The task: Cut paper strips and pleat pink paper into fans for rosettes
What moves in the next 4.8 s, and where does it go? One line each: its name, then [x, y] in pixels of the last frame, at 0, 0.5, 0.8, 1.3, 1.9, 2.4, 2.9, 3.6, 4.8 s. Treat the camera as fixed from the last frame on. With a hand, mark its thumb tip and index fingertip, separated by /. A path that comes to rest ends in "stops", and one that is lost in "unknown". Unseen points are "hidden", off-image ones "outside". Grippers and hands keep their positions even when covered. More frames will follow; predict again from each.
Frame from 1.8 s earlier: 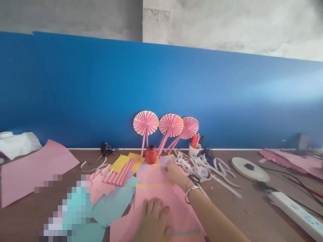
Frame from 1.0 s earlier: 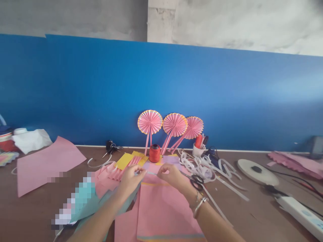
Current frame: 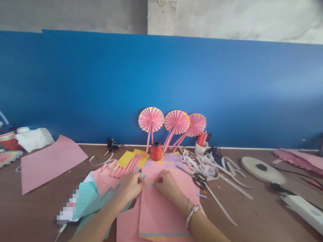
thin light blue paper strip: hidden hidden hidden hidden hidden hidden hidden [184, 162] [159, 183]
left hand: [138, 183]/[141, 187] [139, 183]/[140, 187] [139, 183]/[140, 187] [142, 187]/[151, 185] [151, 198]/[157, 194] [153, 203]/[158, 196] [152, 205]/[158, 195] [151, 201]/[160, 196] [150, 187]/[154, 190]
right hand: [162, 184]/[160, 185] [162, 184]/[160, 184] [162, 184]/[159, 184] [163, 184]/[159, 181] [170, 165]/[163, 164] [162, 156]/[163, 152] [164, 152]/[165, 149] [178, 152]/[180, 156] [167, 182]/[167, 186]

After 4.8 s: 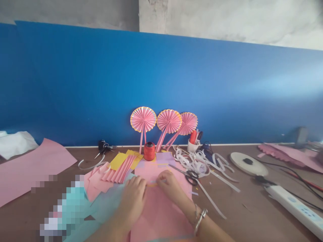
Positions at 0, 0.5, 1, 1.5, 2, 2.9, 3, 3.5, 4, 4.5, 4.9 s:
thin light blue paper strip: [152, 183] [150, 186] [150, 186] [151, 186] [155, 185] [159, 185] [159, 185] [158, 189] [158, 189] [158, 189] [156, 193]
left hand: [144, 188]/[148, 191] [141, 193]/[147, 199] [142, 192]/[146, 201] [143, 194]/[149, 197] [142, 198]/[149, 196] [141, 198]/[149, 194] [141, 198]/[149, 194] [141, 198]/[149, 193] [140, 200]/[147, 200] [153, 204]/[153, 191] [154, 204]/[157, 203]
right hand: [160, 182]/[160, 185] [160, 186]/[159, 190] [160, 186]/[159, 188] [160, 186]/[159, 189] [166, 184]/[165, 188] [171, 184]/[170, 184] [174, 184]/[171, 183] [176, 182]/[173, 183] [176, 184]/[174, 187] [170, 187]/[162, 185] [165, 187]/[159, 190]

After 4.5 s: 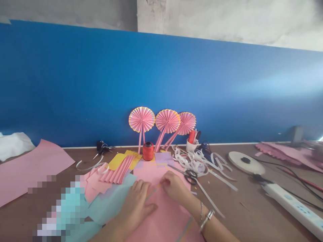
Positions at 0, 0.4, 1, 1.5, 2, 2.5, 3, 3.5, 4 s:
pink paper sheet with yellow and blue trim: [161, 216] [162, 218] [161, 222] [161, 225] stops
left hand: [152, 204]/[152, 191] [152, 204]/[156, 203] stops
right hand: [168, 186]/[161, 185] [164, 187]/[158, 190] [160, 190]/[158, 190] [160, 190]/[157, 192] [157, 191]/[156, 195] [156, 193]/[157, 197] [162, 192]/[158, 192] [159, 196]/[156, 198] [162, 188]/[160, 191]

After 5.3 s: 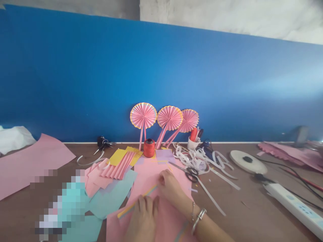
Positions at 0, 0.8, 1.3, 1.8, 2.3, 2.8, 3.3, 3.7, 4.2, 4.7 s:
pink paper sheet with yellow and blue trim: [161, 220] [163, 209] stops
small light blue paper piece: [83, 229] [83, 229] [80, 229] [128, 169] [149, 177] [141, 169] stops
black-handled scissors: [188, 173] [188, 173] [188, 173] [188, 173] [181, 169] [184, 171] [163, 184] [160, 185] stops
thin light blue paper strip: [152, 192] [155, 183] [155, 183] [155, 183] [155, 183] [155, 183] hidden hidden hidden hidden
left hand: [149, 212]/[155, 198] [150, 205]/[155, 192] unknown
right hand: [164, 184]/[160, 184] [171, 171]/[167, 172] [96, 226]/[96, 223] [132, 180]/[131, 180] [179, 175]/[174, 176] [189, 175]/[183, 167] [161, 194]/[157, 180] [159, 196]/[155, 185] stops

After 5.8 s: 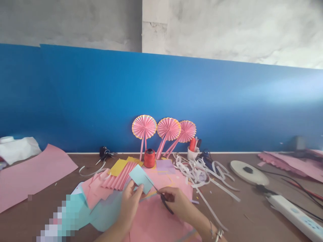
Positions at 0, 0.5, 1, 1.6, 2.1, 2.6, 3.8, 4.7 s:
small light blue paper piece: [141, 179] [141, 180] [141, 181] [142, 183] [146, 185] [147, 186] [149, 190] [127, 171]
black-handled scissors: [159, 193] [160, 194] [159, 194] [158, 195] [159, 193] [158, 192] [160, 192] [184, 180]
left hand: [145, 184]/[144, 179] [145, 183]/[145, 181] [142, 180]/[146, 185] [144, 182]/[146, 189] [148, 185]/[149, 195] [147, 185]/[149, 194] [150, 187]/[153, 196] [131, 177]/[130, 170]
right hand: [161, 204]/[156, 197] [162, 205]/[157, 201] [162, 204]/[155, 199] [161, 206]/[154, 198] [158, 206]/[155, 196] [159, 206]/[157, 198] [159, 206]/[157, 197] [184, 181]/[184, 180]

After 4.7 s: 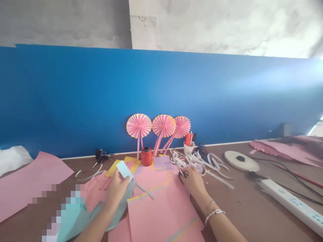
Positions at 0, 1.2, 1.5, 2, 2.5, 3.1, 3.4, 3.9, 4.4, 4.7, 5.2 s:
pink paper sheet with yellow and blue trim: [160, 212] [161, 214] [161, 217] [159, 218] [159, 219] [158, 220] [158, 222] [160, 218] stops
thin light blue paper strip: [145, 192] [155, 189] [155, 192] [151, 195] [145, 191] [144, 189] [145, 188] [155, 192] [157, 192] [163, 191] [166, 192]
left hand: [129, 177]/[127, 169] [148, 198]/[155, 197] [148, 197]/[152, 202] [148, 201]/[149, 203] [147, 200]/[148, 205] [145, 199]/[148, 203] [143, 197]/[147, 203] [152, 188]/[152, 195] [152, 190]/[152, 197] [154, 197]/[159, 199] [159, 202]/[165, 207]
right hand: [182, 175]/[181, 174] [165, 190]/[159, 189] [164, 195]/[159, 193] [162, 197]/[158, 195] [163, 203]/[156, 199] [163, 206]/[155, 203] [162, 208]/[155, 206] [159, 194]/[155, 192] [162, 192]/[161, 196] [172, 186]/[174, 189] [174, 190]/[178, 192]

